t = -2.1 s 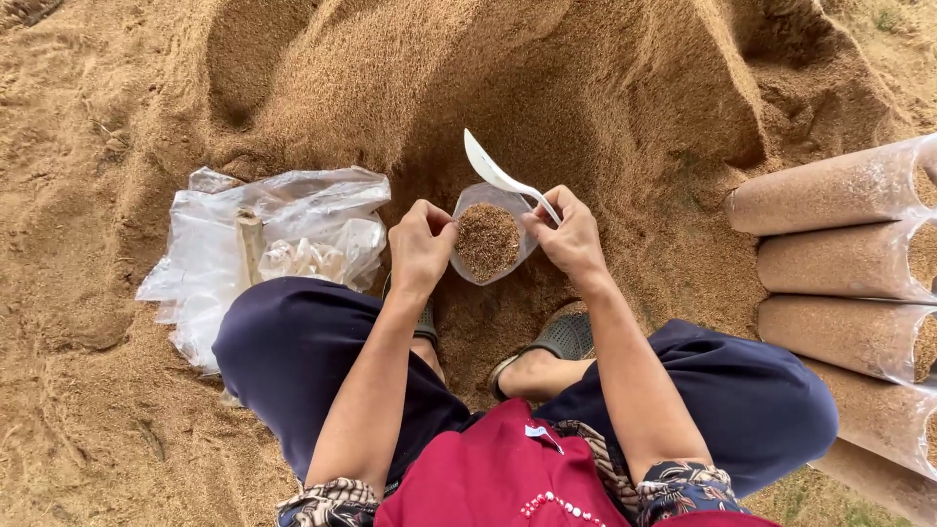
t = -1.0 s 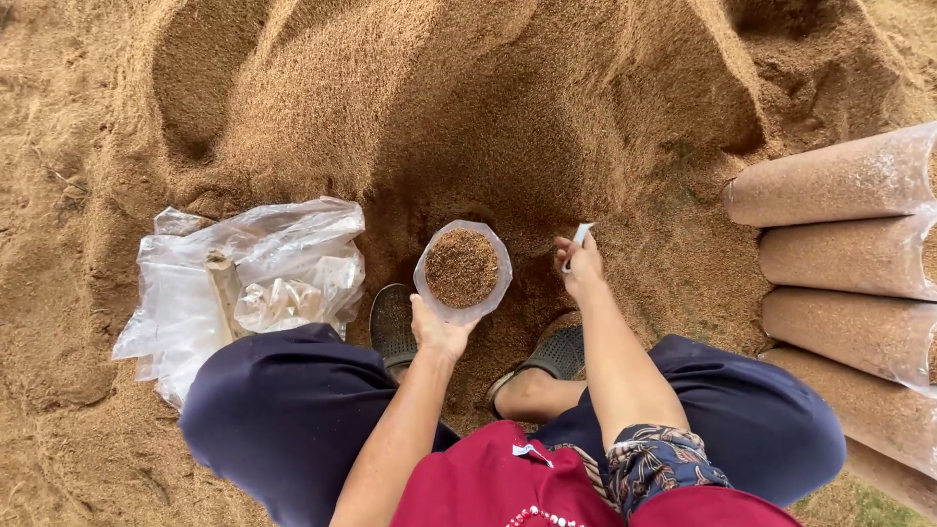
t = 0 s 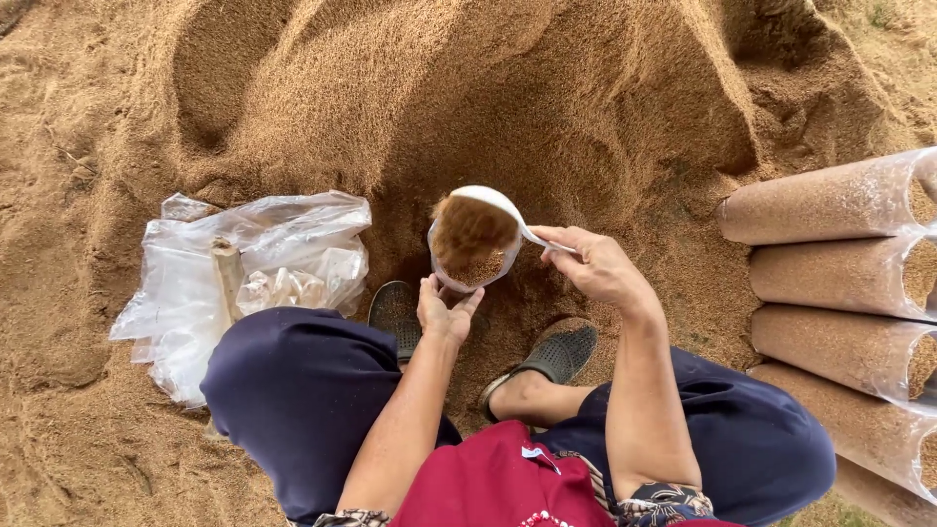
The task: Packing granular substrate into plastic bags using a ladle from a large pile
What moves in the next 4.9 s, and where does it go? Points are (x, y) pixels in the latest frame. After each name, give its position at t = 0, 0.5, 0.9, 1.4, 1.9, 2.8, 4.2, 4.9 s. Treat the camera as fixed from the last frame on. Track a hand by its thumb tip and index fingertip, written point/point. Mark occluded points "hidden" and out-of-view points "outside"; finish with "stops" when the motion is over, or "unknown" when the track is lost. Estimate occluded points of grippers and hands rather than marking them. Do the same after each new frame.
white plastic ladle: (507, 211) (654, 239) (584, 217) (565, 173) (523, 190) (555, 233) (594, 212) (548, 186)
left hand: (421, 276)/(433, 271) (423, 274)/(435, 281) (423, 277)/(440, 268) (430, 264)/(445, 269) (427, 267)/(444, 272) (428, 266)/(445, 275) (428, 261)/(447, 265) (435, 262)/(448, 269)
right hand: (556, 259)/(532, 232) (623, 252)/(630, 243) (576, 225)/(585, 206) (574, 209)/(569, 185) (555, 238)/(541, 214) (557, 238)/(557, 224) (595, 215)/(601, 208) (579, 215)/(564, 198)

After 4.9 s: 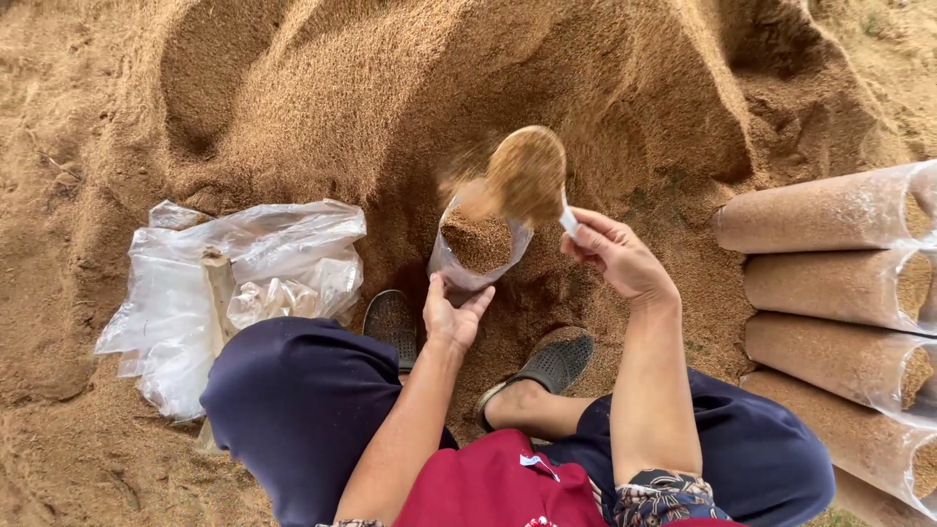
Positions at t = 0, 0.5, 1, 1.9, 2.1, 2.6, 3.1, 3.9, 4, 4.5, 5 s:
white plastic ladle: (548, 193) (638, 184) (570, 234) (509, 218) (577, 162) (652, 193) (590, 186) (525, 219) (517, 234) (496, 257) (475, 284)
clear plastic bag of substrate: (477, 242) (470, 254) (472, 272) (470, 263) (469, 264) (467, 261) (469, 268) (479, 261) (483, 261) (487, 250) (474, 235)
left hand: (432, 270)/(446, 275) (421, 277)/(441, 282) (423, 280)/(447, 275) (415, 269)/(445, 269) (415, 273)/(444, 269) (432, 252)/(446, 251) (411, 272)/(427, 260) (436, 250)/(413, 227) (439, 250)/(412, 226) (462, 258)/(456, 278) (465, 271)/(472, 288)
right hand: (579, 224)/(564, 206) (621, 219)/(629, 209) (569, 239)/(576, 228) (548, 254)/(533, 235) (584, 204)/(580, 185) (634, 217)/(645, 212) (590, 198)/(593, 181) (580, 246)/(561, 225) (574, 256)/(554, 238) (553, 248)/(532, 251) (509, 272)/(497, 273)

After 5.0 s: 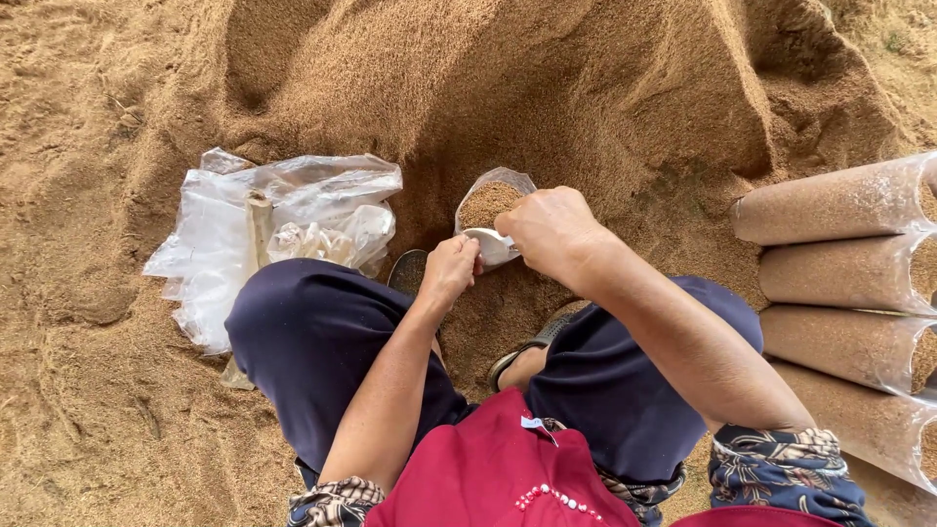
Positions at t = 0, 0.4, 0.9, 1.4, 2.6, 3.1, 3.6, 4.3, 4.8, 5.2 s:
white plastic ladle: (492, 244) (479, 244) (537, 169) (515, 179) (536, 182) (519, 193) (522, 192) (516, 197) (511, 204) (535, 180)
clear plastic bag of substrate: (490, 214) (495, 208) (503, 217) (503, 219) (511, 239) (511, 244) (518, 242) (512, 250) (499, 243) (516, 238)
left hand: (479, 246)/(484, 264) (478, 244)/(485, 264) (479, 230)/(465, 241) (470, 218)/(463, 220) (487, 238)/(468, 228) (477, 255)/(470, 254) (488, 250)/(479, 250) (482, 256)/(474, 256) (480, 218)/(468, 205) (480, 227)/(475, 226)
right hand: (524, 234)/(513, 237) (509, 240)/(508, 240) (582, 198)/(581, 192) (533, 213)/(536, 212) (536, 224)/(554, 223) (542, 234)/(551, 231) (556, 230)/(556, 232) (547, 239)/(545, 239) (530, 244)/(544, 241) (555, 223)/(566, 224)

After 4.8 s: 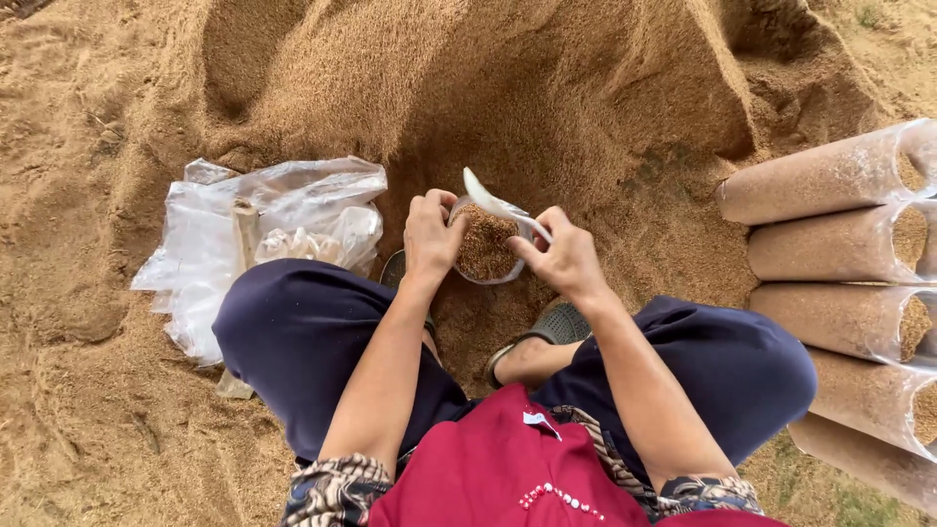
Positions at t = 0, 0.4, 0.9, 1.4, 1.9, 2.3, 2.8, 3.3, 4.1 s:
white plastic ladle: (495, 203) (517, 178) (499, 209) (496, 216) (498, 219) (489, 213) (504, 200) (500, 200) (559, 264)
clear plastic bag of substrate: (486, 243) (502, 238) (492, 248) (489, 255) (492, 261) (491, 258) (484, 251) (490, 249) (474, 258)
left hand: (466, 219)/(453, 207) (465, 229)/(460, 228) (460, 229)/(456, 225) (459, 248)/(453, 244) (461, 258)/(455, 254) (458, 253)/(457, 246) (454, 252)/(442, 227) (458, 230)/(456, 221) (419, 244)/(437, 250)
right hand: (517, 242)/(531, 239) (539, 221)/(551, 220) (528, 249)/(534, 241) (527, 250)/(529, 248) (537, 248)/(534, 246) (528, 250)/(526, 245) (529, 241)/(534, 236) (525, 244)/(527, 239) (592, 273)/(586, 272)

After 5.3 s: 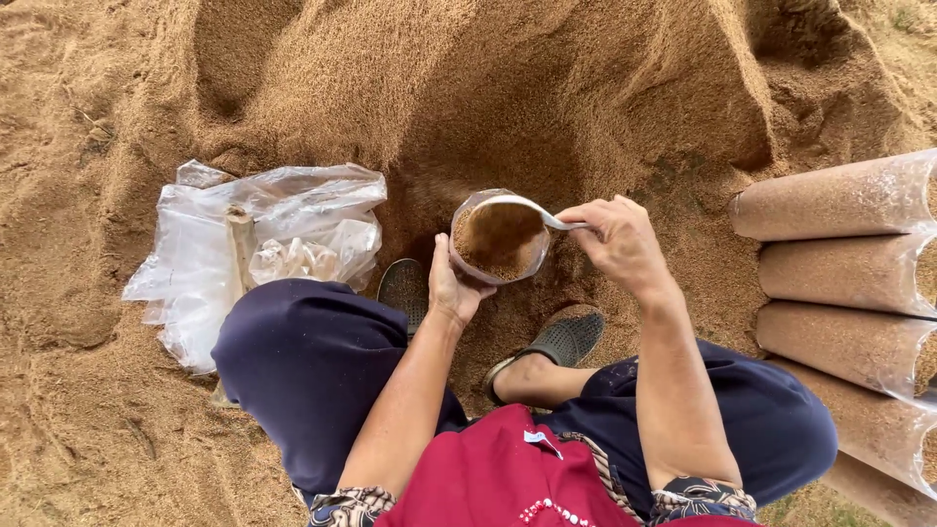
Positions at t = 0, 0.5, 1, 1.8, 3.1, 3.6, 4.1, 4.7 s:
white plastic ladle: (530, 209) (636, 212) (576, 198) (537, 191) (562, 182) (621, 145) (605, 183) (573, 139)
left hand: (434, 214)/(460, 233) (438, 225)/(463, 234) (446, 230)/(449, 229) (443, 218)/(447, 220) (441, 210)/(437, 220) (437, 221)/(454, 224) (440, 228)/(445, 226) (448, 204)/(448, 206)
right hand: (570, 228)/(556, 216) (608, 235)/(627, 229) (574, 200)/(583, 190) (576, 228)/(560, 206) (579, 208)/(567, 199) (600, 186)/(607, 171) (587, 199)/(592, 188) (585, 180)/(575, 169)

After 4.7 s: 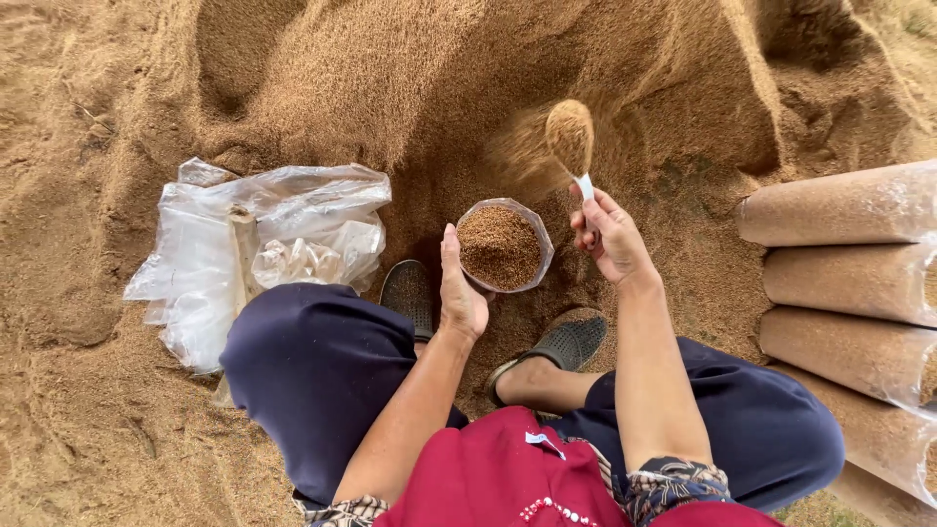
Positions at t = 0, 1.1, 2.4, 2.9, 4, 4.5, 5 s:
white plastic ladle: (575, 155) (535, 195) (545, 199) (533, 227) (528, 228) (539, 219) (525, 227)
clear plastic bag of substrate: (502, 246) (498, 257) (516, 270) (515, 284) (508, 296) stops
left hand: (446, 226)/(445, 222) (457, 252)/(454, 253) (478, 270)/(473, 237) (476, 287)/(473, 251) (477, 272)/(479, 269) (477, 271)/(471, 267) (473, 291)/(465, 257)
right hand: (587, 198)/(577, 185) (539, 249)/(541, 249) (552, 254)/(564, 255) (547, 280)/(549, 281) (537, 275)/(541, 280) (541, 273)/(549, 270) (543, 274)/(550, 278)

